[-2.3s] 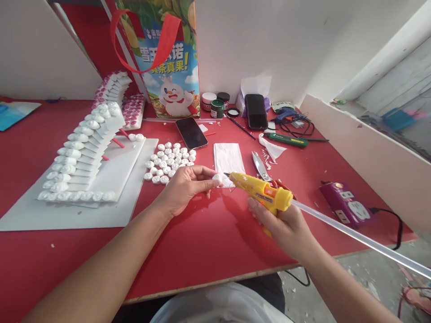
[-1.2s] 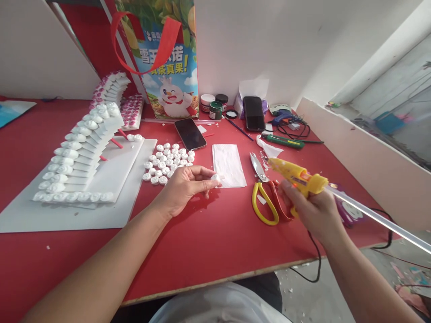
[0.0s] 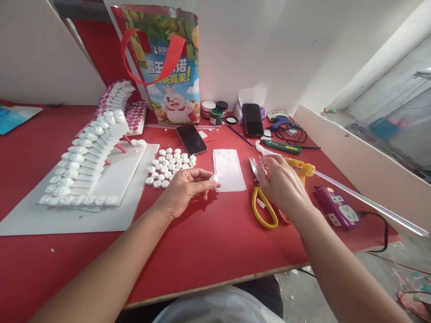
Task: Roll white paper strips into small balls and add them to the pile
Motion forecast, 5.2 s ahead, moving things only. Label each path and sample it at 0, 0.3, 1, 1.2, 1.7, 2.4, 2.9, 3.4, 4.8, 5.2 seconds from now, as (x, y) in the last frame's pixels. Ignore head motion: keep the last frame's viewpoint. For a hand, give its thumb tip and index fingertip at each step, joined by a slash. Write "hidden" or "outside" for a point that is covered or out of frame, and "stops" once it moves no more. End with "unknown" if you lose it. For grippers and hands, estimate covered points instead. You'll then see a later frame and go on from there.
small rolled white paper ball: (215, 180) (216, 178) (210, 167) (209, 165) (207, 166) (207, 169) (206, 171) (206, 171) (209, 169) (209, 171)
triangular white paper scrap: (265, 151) (259, 142) (248, 145) stops
left hand: (220, 183)/(216, 181) (219, 181)/(216, 179) (211, 172)/(209, 168) (211, 170)/(209, 166) (210, 169)/(208, 166) (211, 169)/(208, 171) (210, 168)/(204, 175) (210, 168)/(204, 174) (212, 168)/(208, 169) (213, 170)/(208, 172)
right hand: (258, 167)/(257, 168) (245, 152)/(251, 150) (215, 168)/(208, 165) (218, 167)/(209, 164) (214, 169)/(205, 164) (216, 175)/(203, 170) (211, 180)/(205, 178) (210, 181)/(203, 174) (221, 157)/(222, 165) (208, 167)/(214, 170)

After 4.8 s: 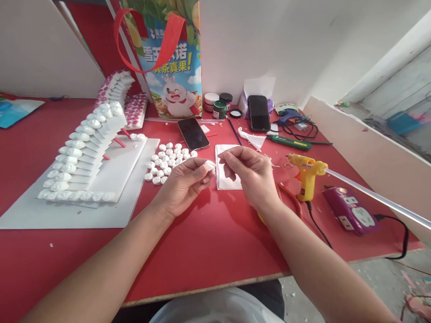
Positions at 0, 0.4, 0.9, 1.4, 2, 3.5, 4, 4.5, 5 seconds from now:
yellow hot glue gun: (308, 170) (308, 170) (308, 170) (308, 170) (308, 170) (309, 168) (260, 185) (249, 185) (247, 187)
left hand: (213, 166)/(209, 166) (215, 167)/(210, 169) (211, 163)/(210, 165) (214, 164)/(212, 163) (212, 168)/(212, 166) stops
right hand: (224, 153)/(225, 162) (208, 164)/(216, 168) (215, 161)/(215, 164) (217, 168)/(217, 173) (218, 167)/(217, 174) (294, 175)/(303, 187) (248, 195)/(261, 216) (239, 194)/(249, 211) (239, 197)/(255, 216)

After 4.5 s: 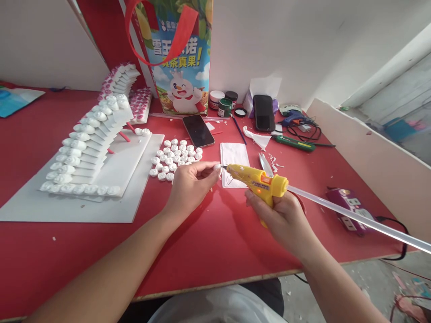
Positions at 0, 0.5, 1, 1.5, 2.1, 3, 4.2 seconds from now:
yellow hot glue gun: (261, 183) (259, 185) (261, 184) (260, 185) (259, 186) (303, 160) (305, 161)
right hand: (247, 193)/(256, 210) (248, 195)/(262, 215) (248, 192)/(263, 212) (247, 195)/(259, 212) (246, 195)/(266, 214) (284, 171)/(294, 188) (297, 184)/(311, 177)

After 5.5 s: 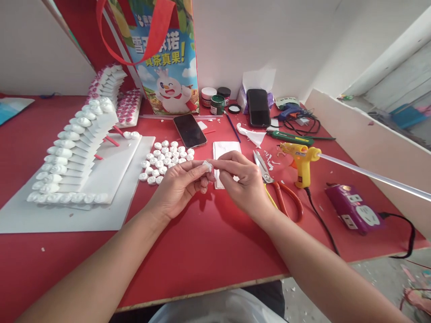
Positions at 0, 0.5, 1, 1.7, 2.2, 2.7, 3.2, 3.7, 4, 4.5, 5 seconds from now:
left hand: (210, 166)/(211, 170) (213, 166)/(210, 170) (211, 166)/(205, 166) (211, 168)/(207, 166) (211, 168)/(209, 168) (210, 168)/(209, 169) (208, 162)/(205, 174) (209, 168)/(210, 161) (209, 166)/(211, 159) (212, 166)/(212, 164) (210, 168)/(210, 165)
right hand: (225, 171)/(204, 167) (223, 172)/(203, 168) (225, 172)/(205, 154) (220, 176)/(197, 163) (217, 176)/(195, 161) (218, 176)/(195, 161) (217, 176)/(196, 160) (225, 150)/(228, 169) (215, 165)/(217, 168) (217, 168)/(216, 174) (216, 163)/(216, 171)

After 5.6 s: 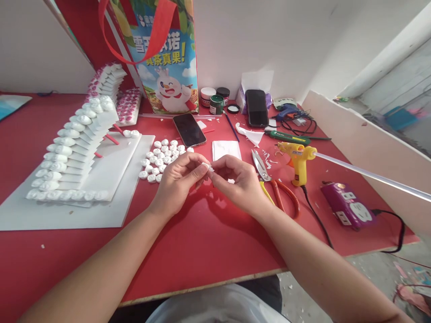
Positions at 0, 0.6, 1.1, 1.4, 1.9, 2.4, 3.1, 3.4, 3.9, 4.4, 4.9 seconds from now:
scissors with yellow and red handles: (269, 181) (269, 181) (267, 181) (267, 181) (250, 191) (237, 188) (236, 191) (239, 194) (257, 186) (245, 193) (243, 192)
small rolled white paper ball: (210, 169) (201, 161) (207, 166) (211, 167) (212, 166) (214, 170) (214, 170) (216, 172) (220, 174) (217, 175) (217, 176)
left hand: (210, 164)/(206, 166) (203, 157)/(198, 160) (208, 165)/(204, 164) (207, 169)/(208, 163) (210, 167)/(208, 165) (215, 173)/(214, 169) (216, 172)/(215, 170) (218, 173)/(217, 172) (217, 174)/(218, 171) (216, 177)/(218, 173) (217, 177)/(216, 178)
right hand: (209, 172)/(211, 174) (256, 179)/(264, 188) (269, 200)/(271, 184) (270, 201)/(268, 183) (235, 219)/(252, 186) (224, 217)/(240, 184) (232, 205)/(235, 182) (236, 206)/(237, 183) (244, 197)/(251, 184) (228, 217)/(241, 189) (228, 213)/(240, 188)

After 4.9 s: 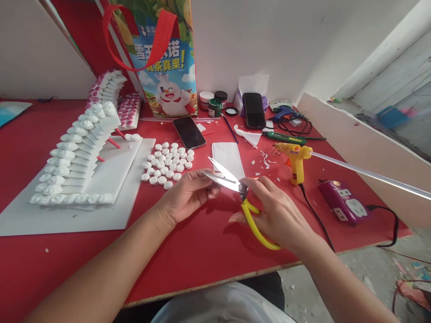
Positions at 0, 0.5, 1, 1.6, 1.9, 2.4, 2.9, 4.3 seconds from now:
scissors with yellow and red handles: (243, 191) (243, 192) (264, 179) (263, 181) (260, 175) stops
left hand: (218, 177)/(217, 178) (218, 177)/(217, 179) (216, 176)/(218, 175) (222, 178)/(222, 174) (228, 186)/(225, 178) (228, 187)/(228, 183) (229, 185)/(229, 183) (176, 164)/(182, 156)
right hand: (229, 211)/(240, 187) (231, 206)/(241, 189) (252, 188)/(259, 181) (265, 192)/(272, 191) (242, 185)/(241, 186) (222, 175)/(231, 188) (224, 179)/(234, 187) (228, 176)/(227, 184)

